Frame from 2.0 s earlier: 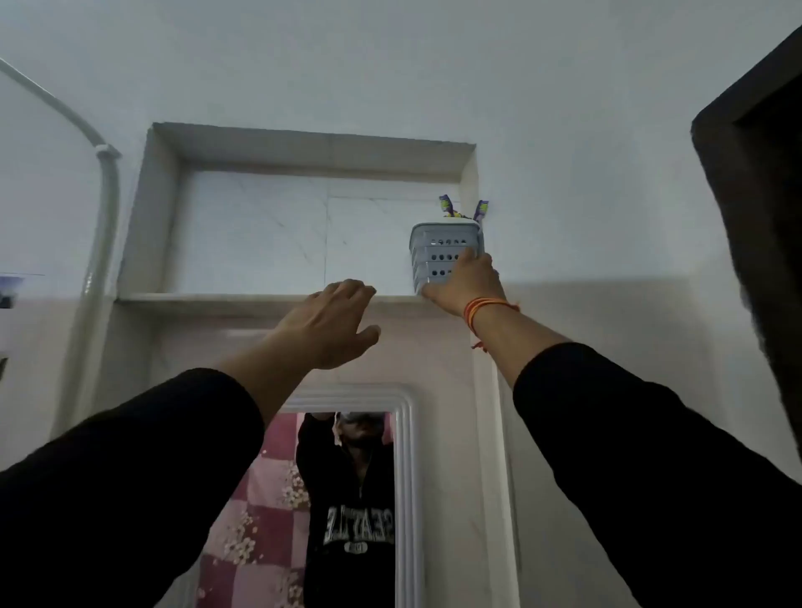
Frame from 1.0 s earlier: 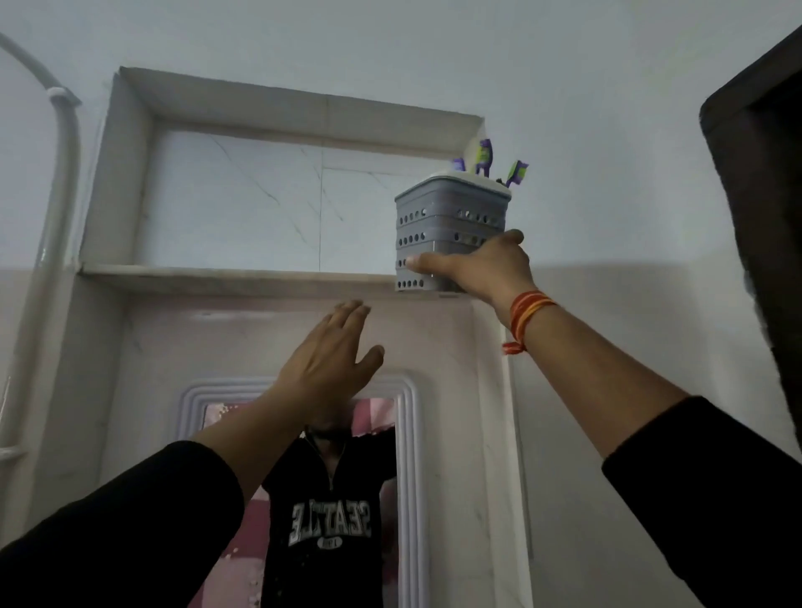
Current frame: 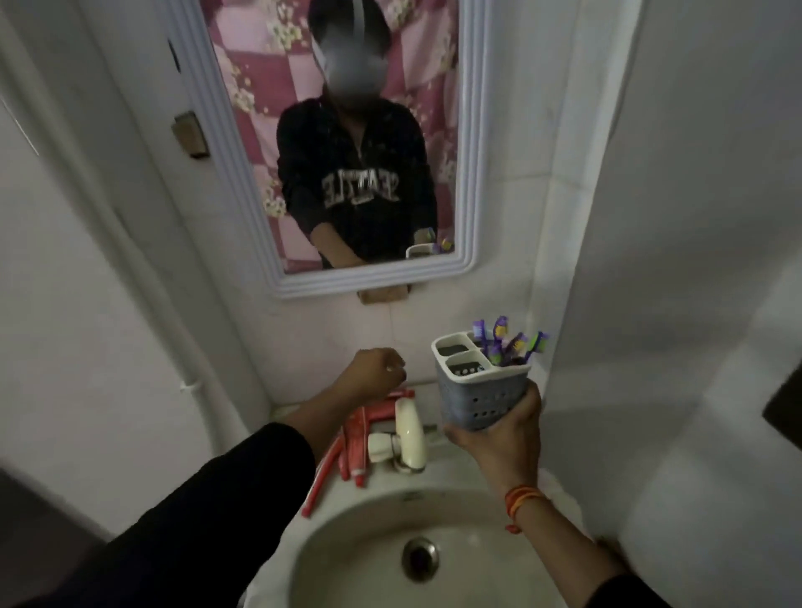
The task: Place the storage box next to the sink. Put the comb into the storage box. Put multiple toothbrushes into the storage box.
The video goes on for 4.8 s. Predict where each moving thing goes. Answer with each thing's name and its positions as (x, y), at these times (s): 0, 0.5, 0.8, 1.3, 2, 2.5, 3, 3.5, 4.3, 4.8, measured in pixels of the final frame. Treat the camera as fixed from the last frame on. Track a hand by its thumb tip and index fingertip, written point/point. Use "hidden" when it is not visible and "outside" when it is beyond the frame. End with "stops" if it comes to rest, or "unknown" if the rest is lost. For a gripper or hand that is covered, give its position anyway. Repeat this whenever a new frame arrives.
gray perforated toothbrush holder: (481, 382) (470, 431) (471, 431) (472, 431) (470, 441) (467, 433) (467, 433) (468, 435) stops
red tube with white cap: (380, 410) (380, 410) (383, 374) (450, 340) (530, 350) hidden hidden hidden hidden hidden
red toothpaste tube: (396, 395) (396, 395) (396, 395) hidden hidden (398, 395) (420, 378) (472, 397) hidden hidden
left hand: (402, 377)/(400, 370) (393, 419)/(404, 406) (403, 410)/(403, 399) (446, 388)/(451, 363) (483, 391)/(486, 393) (400, 391)/(397, 382) (424, 379)/(426, 367) (474, 384)/(477, 373) (379, 416)/(361, 406) (378, 425)/(360, 410)
right hand: (441, 429)/(516, 380) (438, 475)/(498, 431) (455, 475)/(481, 436) (472, 480)/(476, 441) (470, 478)/(481, 436) (469, 480)/(477, 440) (471, 482)/(477, 446) (474, 477)/(478, 438) (467, 479)/(476, 438) (474, 476)/(481, 435)

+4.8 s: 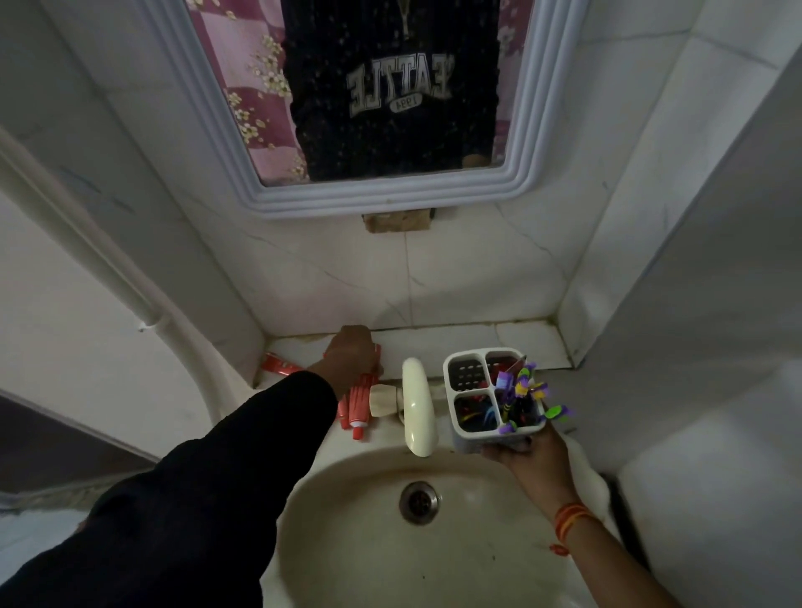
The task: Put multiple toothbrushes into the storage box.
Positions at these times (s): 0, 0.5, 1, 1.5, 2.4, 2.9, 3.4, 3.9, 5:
bunch of red toothpaste tubes: (360, 401) (360, 397) (405, 305) (489, 378) hidden hidden hidden hidden hidden
red toothpaste tube: (343, 411) (343, 411) (343, 411) (343, 411) (343, 411) (344, 398) (409, 323) (469, 365) hidden
red toothpaste tube: (323, 438) (323, 438) (323, 438) (323, 438) (323, 438) (323, 438) (323, 438) hidden (308, 454)
left hand: (383, 374)/(364, 354) (376, 354)/(369, 339) (398, 298)/(407, 282) (481, 341)/(490, 331) (453, 328)/(442, 329) (346, 364)/(338, 346) (416, 295)/(409, 294) (469, 355)/(466, 343) (338, 413)/(325, 396)
right hand: (488, 448)/(502, 405) (497, 438)/(502, 404) (486, 444)/(503, 406) (489, 450)/(506, 407) (485, 454)/(500, 412) (474, 447)/(494, 433) (475, 452)/(491, 416) (479, 452)/(493, 409) (471, 451)/(489, 406)

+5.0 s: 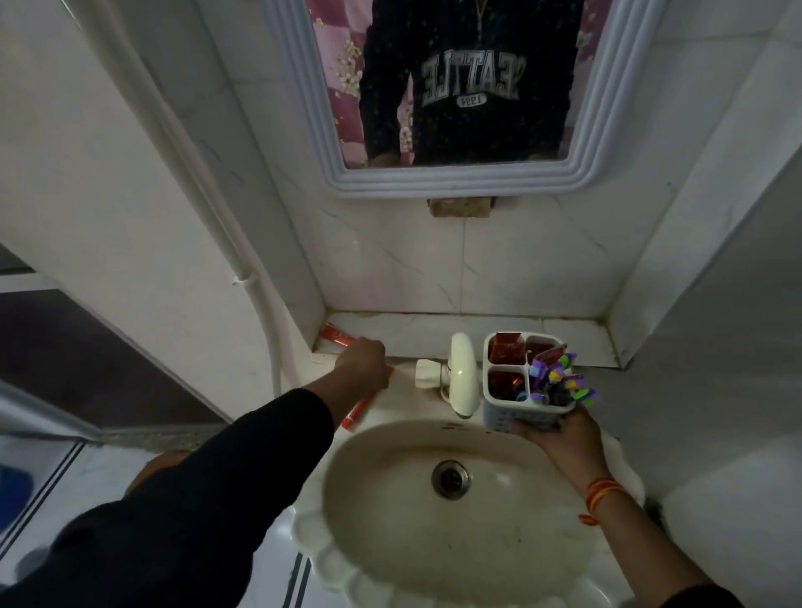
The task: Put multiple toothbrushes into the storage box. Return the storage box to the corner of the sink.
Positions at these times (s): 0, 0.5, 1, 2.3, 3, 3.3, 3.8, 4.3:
gray perforated toothbrush holder: (526, 380) (527, 381) (527, 385) (528, 379) (525, 385) (524, 386) (528, 383) (583, 327)
red toothpaste tube: (360, 406) (391, 362) (520, 372) hidden hidden hidden hidden hidden
red toothpaste tube: (340, 337) (340, 337) (340, 337) (367, 335) (517, 377) hidden hidden hidden
left hand: (386, 379)/(376, 364) (399, 357)/(388, 341) (522, 343)/(528, 330) (368, 343)/(378, 332) (521, 372)/(522, 351) (535, 348)/(524, 349) (505, 332)/(499, 344) (549, 285)/(556, 296)
right hand: (507, 427)/(529, 389) (511, 429)/(529, 393) (510, 428)/(530, 393) (510, 427)/(531, 392) (511, 431)/(533, 391) (510, 428)/(534, 391) (514, 426)/(538, 396) (579, 368)/(608, 337)

